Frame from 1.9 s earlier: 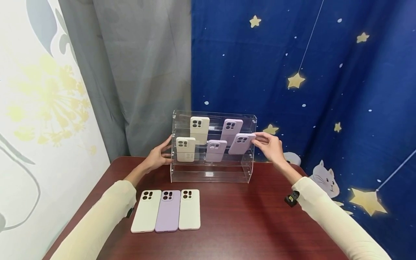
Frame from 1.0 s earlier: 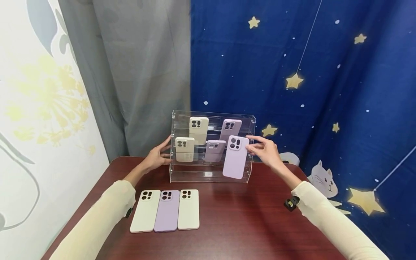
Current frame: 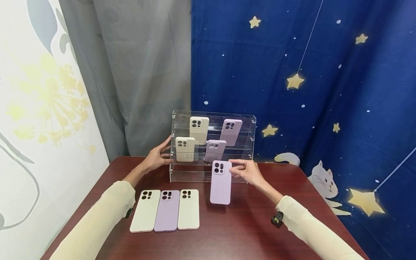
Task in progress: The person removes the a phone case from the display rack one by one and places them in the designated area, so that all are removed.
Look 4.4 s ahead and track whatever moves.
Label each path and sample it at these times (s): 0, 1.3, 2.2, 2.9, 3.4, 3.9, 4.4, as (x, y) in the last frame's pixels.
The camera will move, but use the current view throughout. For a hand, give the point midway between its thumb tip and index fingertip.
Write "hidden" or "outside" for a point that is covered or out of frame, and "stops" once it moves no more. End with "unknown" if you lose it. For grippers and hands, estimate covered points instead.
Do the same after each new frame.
lilac phone case: (221, 182) (212, 200) (208, 207) stops
right hand: (226, 166) (216, 184) (210, 190) (212, 191) (217, 178) (222, 164) (226, 152)

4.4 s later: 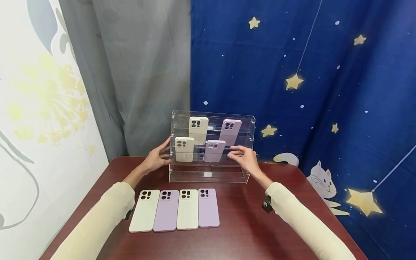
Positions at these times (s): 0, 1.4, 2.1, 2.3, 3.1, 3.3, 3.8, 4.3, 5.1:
lilac phone case: (214, 151) (214, 150) (216, 142) (216, 141) (222, 148) (225, 150) (229, 158) (231, 167) (232, 185)
right hand: (226, 152) (219, 145) (222, 136) (223, 134) (228, 132) (230, 134) (233, 142) (235, 151) (234, 169)

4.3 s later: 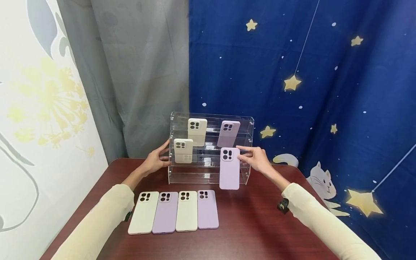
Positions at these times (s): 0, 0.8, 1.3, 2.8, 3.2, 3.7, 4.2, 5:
lilac phone case: (229, 168) (231, 186) (228, 193) (227, 207) stops
right hand: (233, 152) (233, 170) (231, 177) (228, 189) (225, 179) (219, 165) (206, 154) (190, 145)

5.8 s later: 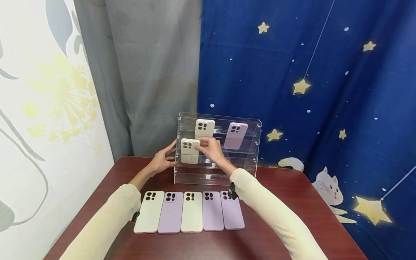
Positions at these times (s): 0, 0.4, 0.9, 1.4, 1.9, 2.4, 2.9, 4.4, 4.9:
cream phone case: (190, 151) (193, 148) (201, 144) (212, 142) (224, 151) (241, 164) (248, 177) (251, 205) (251, 209)
right hand: (191, 144) (195, 141) (204, 137) (215, 131) (229, 138) (244, 149) (251, 161) (250, 189) (250, 194)

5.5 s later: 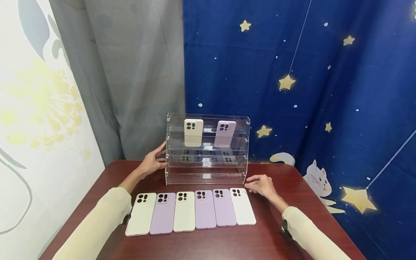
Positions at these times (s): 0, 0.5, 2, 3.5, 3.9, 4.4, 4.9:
lilac phone case: (225, 134) (225, 134) (224, 134) (230, 124) (235, 125) (244, 138) (256, 159)
right hand: (243, 184) (244, 165) (231, 131) (236, 118) (242, 117) (251, 123) (261, 144)

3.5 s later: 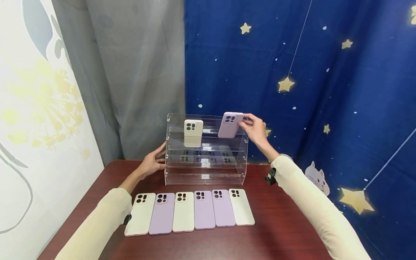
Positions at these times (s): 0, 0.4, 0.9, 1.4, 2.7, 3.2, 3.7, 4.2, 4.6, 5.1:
lilac phone case: (230, 125) (235, 126) (243, 139) (255, 159) (260, 195) (259, 202) stops
right hand: (236, 119) (241, 118) (251, 124) (260, 145) (262, 181) (259, 189) (259, 193) (260, 193) (258, 186) (252, 169)

